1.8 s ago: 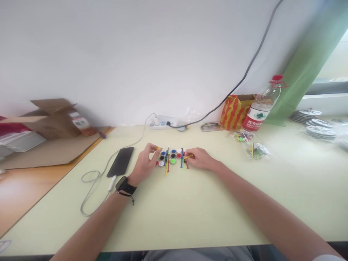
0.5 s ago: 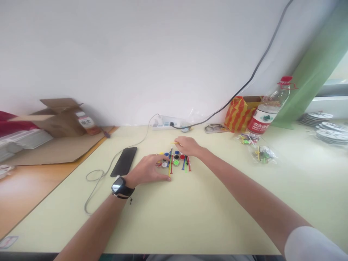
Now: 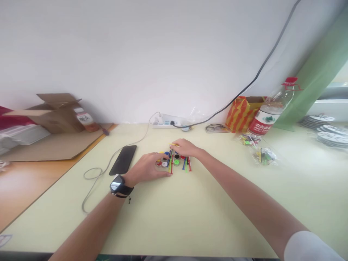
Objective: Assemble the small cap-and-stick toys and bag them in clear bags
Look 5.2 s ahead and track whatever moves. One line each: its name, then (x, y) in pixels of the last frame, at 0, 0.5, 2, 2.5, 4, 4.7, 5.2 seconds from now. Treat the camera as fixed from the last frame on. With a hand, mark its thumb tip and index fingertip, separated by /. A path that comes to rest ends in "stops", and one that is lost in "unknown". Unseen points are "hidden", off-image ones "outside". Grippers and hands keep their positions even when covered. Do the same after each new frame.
yellow plastic stick: (175, 144) (175, 145) (195, 160) (194, 148) (205, 146) (203, 170) (192, 176)
yellow round cap: (159, 162) hidden hidden hidden hidden (197, 173) (198, 173)
left hand: (171, 175)/(171, 160) (173, 175)/(172, 160) (183, 178)/(183, 173) (186, 176)/(186, 171) (184, 165)/(192, 161) (203, 179)/(203, 171) (203, 179)/(204, 173)
right hand: (170, 146)/(176, 152) (170, 147)/(175, 152) (193, 161)/(188, 157) (191, 151)/(187, 148) (207, 146)/(201, 151) (212, 170)/(202, 170) (205, 176)/(202, 171)

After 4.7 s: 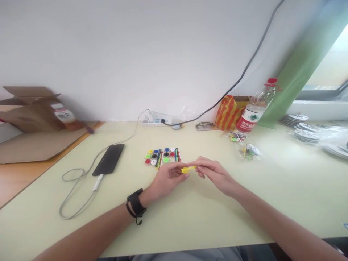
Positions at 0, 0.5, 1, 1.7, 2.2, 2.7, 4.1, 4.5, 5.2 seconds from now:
yellow plastic stick: (190, 167) (180, 174) (187, 175) (188, 176) (186, 169) (187, 170) (188, 171) (192, 179) hidden
yellow round cap: (185, 170) (186, 171) (186, 175) (187, 169) (186, 165) (188, 165) (188, 170) (191, 172) (207, 164)
left hand: (190, 176)/(191, 168) (190, 176)/(191, 170) (191, 179)/(190, 175) (187, 170)/(186, 165) (186, 167)/(185, 161) (187, 167)/(187, 162) (187, 167)/(188, 165) (191, 177)/(189, 171) (184, 164)/(181, 168)
right hand: (198, 166)/(189, 168) (192, 173)/(189, 168) (193, 175)/(189, 172) (196, 169)/(192, 159) (198, 165)/(209, 181) (193, 174)/(189, 163) (193, 175)/(191, 170) (192, 176)/(199, 182) (210, 166)/(214, 172)

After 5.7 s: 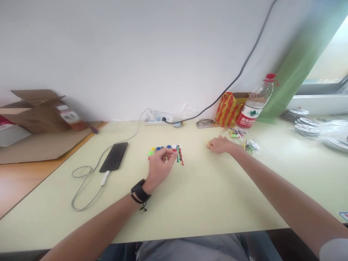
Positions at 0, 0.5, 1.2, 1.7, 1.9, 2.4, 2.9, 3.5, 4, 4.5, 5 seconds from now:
green plastic stick: (179, 154) (179, 154) (179, 154) (180, 160) (181, 162) (182, 175) (181, 165) (194, 159) (187, 160) (189, 156) (186, 152)
left hand: (177, 153)/(175, 158) (169, 153)/(167, 154) (177, 163)/(180, 162) (177, 161)/(180, 160) (177, 161)/(180, 161) (177, 162)/(181, 160) (176, 163)/(177, 163) (172, 159)/(173, 164) (182, 165)/(181, 166) (185, 167)/(184, 163) (177, 161)/(177, 160)
right hand: (210, 146)/(213, 151) (193, 159)/(193, 157) (185, 173)/(178, 167) (184, 176)/(181, 174) (186, 172)/(179, 169) (185, 171)/(181, 173) (189, 163)/(186, 165) (193, 158)/(192, 160) (192, 165)/(189, 165) (193, 159)/(189, 159) (192, 156)/(188, 156)

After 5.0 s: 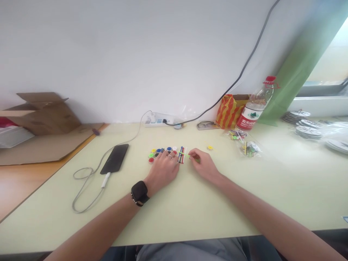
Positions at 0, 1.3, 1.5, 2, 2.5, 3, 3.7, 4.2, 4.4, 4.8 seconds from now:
green plastic stick: (186, 154) (195, 158) (187, 171) (170, 179) (181, 163) (192, 179) (186, 197) (193, 192) (190, 187) (194, 153)
green round cap: hidden (177, 162) (172, 139) (166, 124) (188, 134) (215, 156) hidden hidden hidden (176, 153)
left hand: (177, 163)/(177, 162) (181, 158)/(175, 165) (185, 136)/(175, 145) (179, 117)/(170, 129) (201, 132)/(191, 140) (223, 152)/(210, 157) (185, 160)/(187, 162) (189, 160)/(191, 164) (190, 160)/(190, 165) (179, 156)/(182, 150)
right hand: (192, 158)/(189, 158) (190, 156)/(190, 166) (178, 165)/(174, 172) (159, 173)/(162, 184) (160, 171)/(162, 163) (161, 203)/(157, 173) (165, 209)/(161, 177) (169, 206)/(159, 181) (172, 205)/(167, 184) (196, 153)/(190, 157)

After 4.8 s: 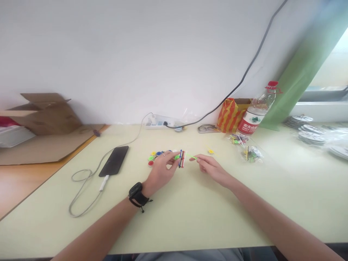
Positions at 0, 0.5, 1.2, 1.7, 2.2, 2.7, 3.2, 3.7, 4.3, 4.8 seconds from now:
green plastic stick: (195, 157) (181, 168) (181, 171) (189, 170) (188, 174) (188, 171) (195, 159) hidden hidden hidden
green round cap: (177, 157) (186, 167) (186, 169) (187, 173) (186, 167) (187, 170) (195, 159) (202, 162) (207, 155) (207, 155)
left hand: (180, 160)/(183, 154) (191, 173)/(194, 164) (188, 174)/(190, 168) (189, 175)/(190, 173) (185, 167)/(185, 163) (187, 170)/(186, 166) (185, 165)/(186, 162) (173, 157)/(174, 155) (175, 160)/(177, 156) (174, 162)/(177, 156)
right hand: (197, 157)/(191, 161) (191, 170)/(189, 166) (191, 172)/(190, 166) (191, 172)/(191, 165) (195, 165)/(192, 158) (190, 170)/(193, 174) (198, 162)/(202, 169) (202, 166)/(204, 169) (209, 153)/(211, 156) (196, 167)/(194, 161)

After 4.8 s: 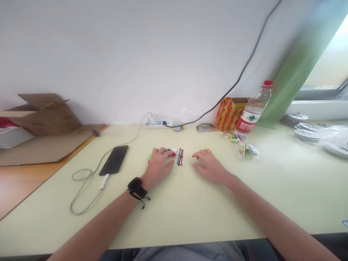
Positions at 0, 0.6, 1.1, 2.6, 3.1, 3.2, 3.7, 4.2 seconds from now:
red plastic stick: (182, 157) (182, 157) (182, 158) (185, 180) (195, 157) (196, 157) (188, 157) (182, 162)
red round cap: (173, 154) (174, 161) (175, 167) (178, 169) (178, 168) (178, 168) (178, 168) (180, 166)
left hand: (173, 160)/(176, 154) (178, 163)/(177, 166) (182, 166)/(184, 165) (177, 173)/(184, 172) (180, 170)/(183, 172) (181, 170)/(183, 172) (181, 171)/(185, 169) (188, 173)/(184, 168)
right hand: (195, 165)/(193, 159) (188, 177)/(181, 164) (188, 179)/(182, 169) (190, 176)/(187, 178) (201, 161)/(198, 161) (202, 161)/(198, 161) (194, 163)/(188, 164) (192, 165)/(193, 165)

